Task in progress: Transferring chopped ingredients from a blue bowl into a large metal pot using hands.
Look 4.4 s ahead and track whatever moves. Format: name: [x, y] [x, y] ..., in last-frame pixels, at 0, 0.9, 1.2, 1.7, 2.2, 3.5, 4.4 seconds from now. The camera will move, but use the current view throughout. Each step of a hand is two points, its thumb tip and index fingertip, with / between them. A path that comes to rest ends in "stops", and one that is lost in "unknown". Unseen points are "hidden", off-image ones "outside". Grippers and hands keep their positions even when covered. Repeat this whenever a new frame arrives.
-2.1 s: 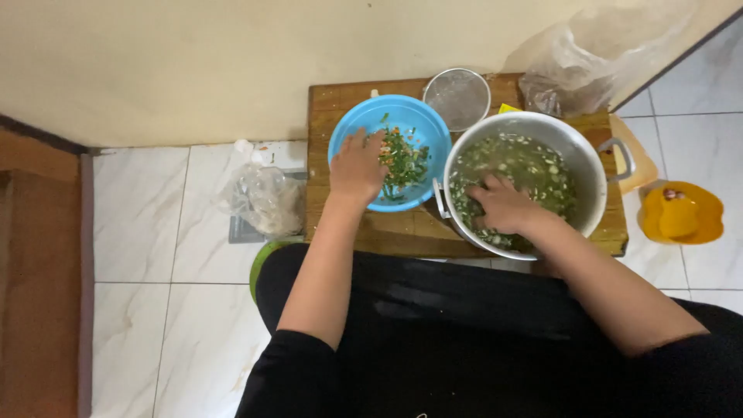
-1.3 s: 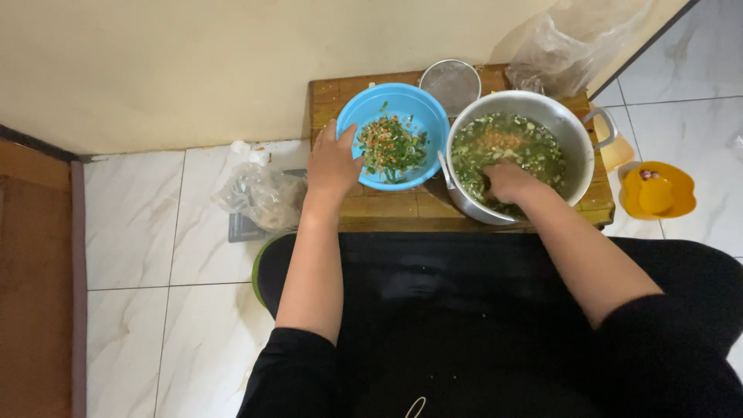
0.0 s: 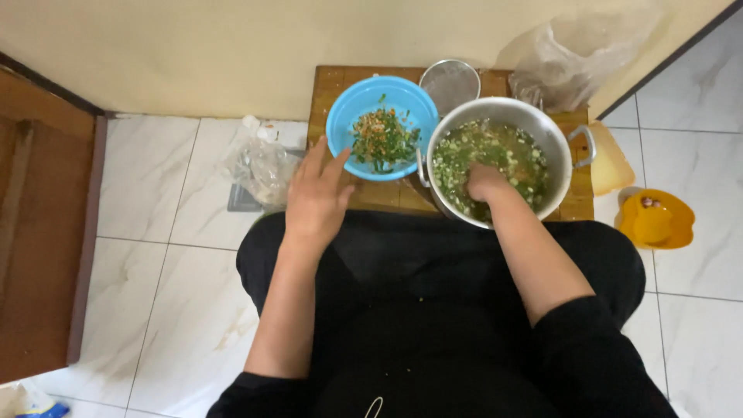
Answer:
handful of chopped vegetables: hidden hidden hidden hidden [486, 178] [486, 152] [390, 122]
left hand: [351, 191]/[348, 151] [346, 193]/[344, 168] stops
right hand: [469, 185]/[472, 171] [471, 182]/[472, 168] [474, 177]/[473, 167] [461, 204]/[459, 185] [479, 153]/[482, 154] [473, 139]/[483, 125] [398, 123]/[390, 104]

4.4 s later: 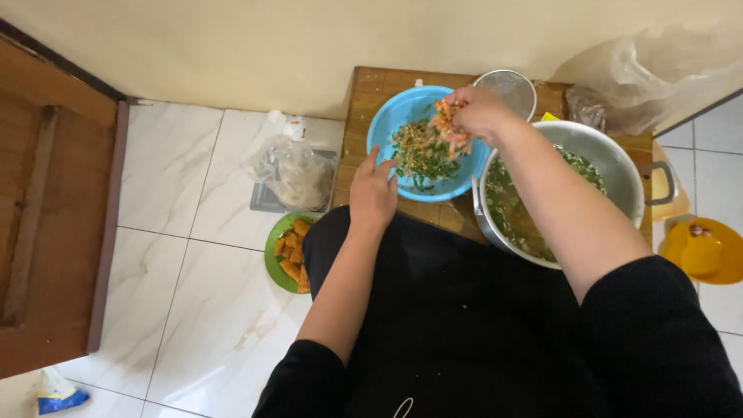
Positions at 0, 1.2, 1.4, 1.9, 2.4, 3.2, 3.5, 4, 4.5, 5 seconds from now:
handful of chopped vegetables: [449, 123] [420, 154] [420, 154] [420, 154] [420, 154] hidden hidden hidden hidden hidden
handful of chopped vegetables: hidden hidden hidden hidden hidden hidden hidden [542, 223] [549, 181] [545, 188]
right hand: [453, 125]/[446, 104] [433, 148]/[415, 143] [440, 163]/[429, 158] [443, 134]/[447, 131] [504, 127]/[489, 120] [509, 209]/[513, 184] [517, 233]/[515, 205] [524, 235]/[515, 214] [532, 184]/[534, 165] [494, 213]/[493, 190]

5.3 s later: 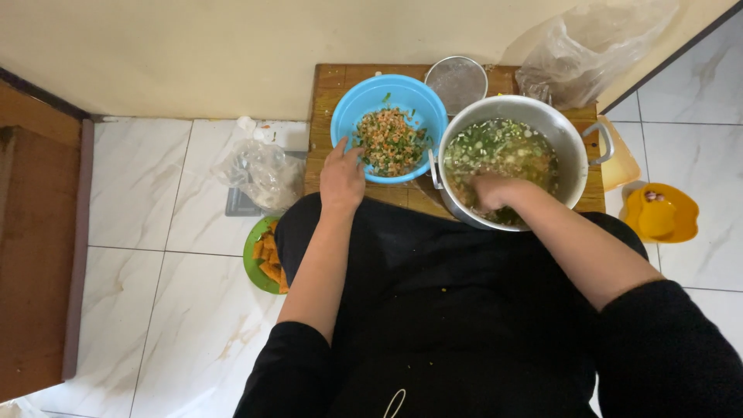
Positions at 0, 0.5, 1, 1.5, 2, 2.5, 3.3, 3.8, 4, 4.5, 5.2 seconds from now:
handful of chopped vegetables: [501, 161] [498, 167] [506, 139] [510, 137] [508, 136] [509, 135] [504, 137] [513, 120] [474, 101] [400, 112] [387, 140]
right hand: [479, 217]/[476, 195] [485, 185]/[481, 165] [497, 157]/[497, 138] [496, 154]/[500, 131] [494, 153]/[495, 133] [496, 160]/[497, 133] [491, 161]/[497, 131] [496, 129]/[495, 109] [464, 113]/[456, 101] [415, 101]/[393, 77] [387, 110]/[390, 105]

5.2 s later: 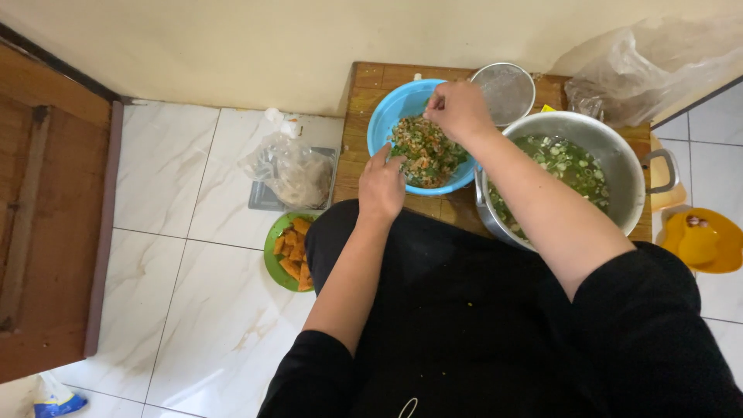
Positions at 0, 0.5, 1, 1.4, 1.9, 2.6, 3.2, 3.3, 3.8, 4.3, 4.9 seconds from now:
handful of chopped vegetables: hidden hidden hidden hidden hidden hidden hidden hidden [539, 187] [554, 162] [555, 157]
right hand: [428, 118]/[432, 113] [442, 114]/[436, 103] [539, 139]/[545, 140] [519, 184]/[519, 161] [512, 220]/[528, 214] [543, 155]/[549, 153] [516, 213]/[521, 210] [515, 221]/[521, 219] [519, 194]/[521, 169] [543, 173]/[538, 147] [543, 169]/[539, 143]

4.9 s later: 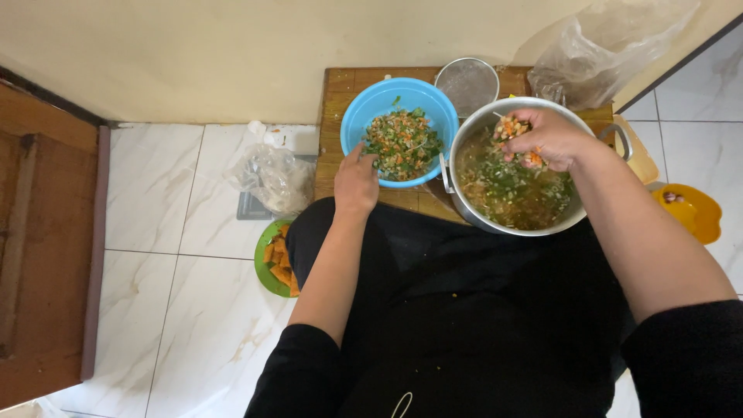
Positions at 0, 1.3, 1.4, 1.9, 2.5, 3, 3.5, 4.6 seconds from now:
handful of chopped vegetables: [517, 138] [518, 137] [518, 136] [516, 121] [410, 115] [399, 142] [399, 142] hidden
right hand: [510, 152]/[503, 128] [510, 151]/[504, 132] [511, 150]/[506, 128] [508, 138]/[504, 116] [409, 111]/[400, 98] [404, 99]/[409, 101] [400, 109]/[398, 104] [405, 155]/[389, 147]

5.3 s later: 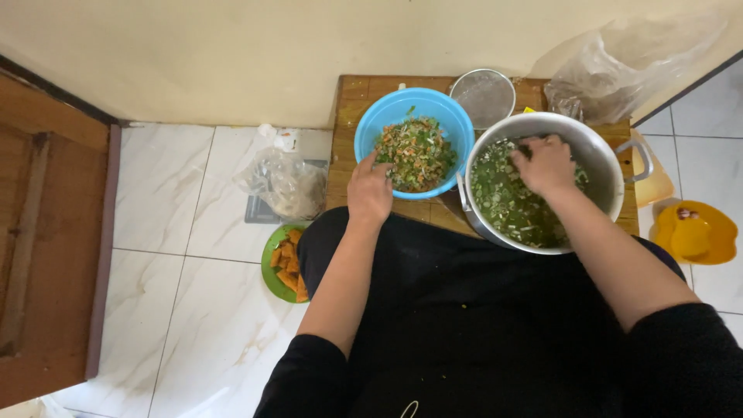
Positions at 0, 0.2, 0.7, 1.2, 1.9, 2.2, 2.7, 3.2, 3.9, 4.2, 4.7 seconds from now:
handful of chopped vegetables: hidden hidden hidden hidden [516, 189] [516, 195] [516, 205] [516, 216] [529, 159] [535, 152] [538, 148]
right hand: [513, 153]/[523, 145] [484, 163]/[511, 154] [508, 185]/[508, 170] [511, 216]/[516, 201] [496, 185]/[504, 168] [512, 170]/[508, 153] [483, 224]/[489, 204] [499, 221]/[492, 190] [500, 172]/[521, 140] [520, 162]/[527, 137] [521, 159]/[535, 126]

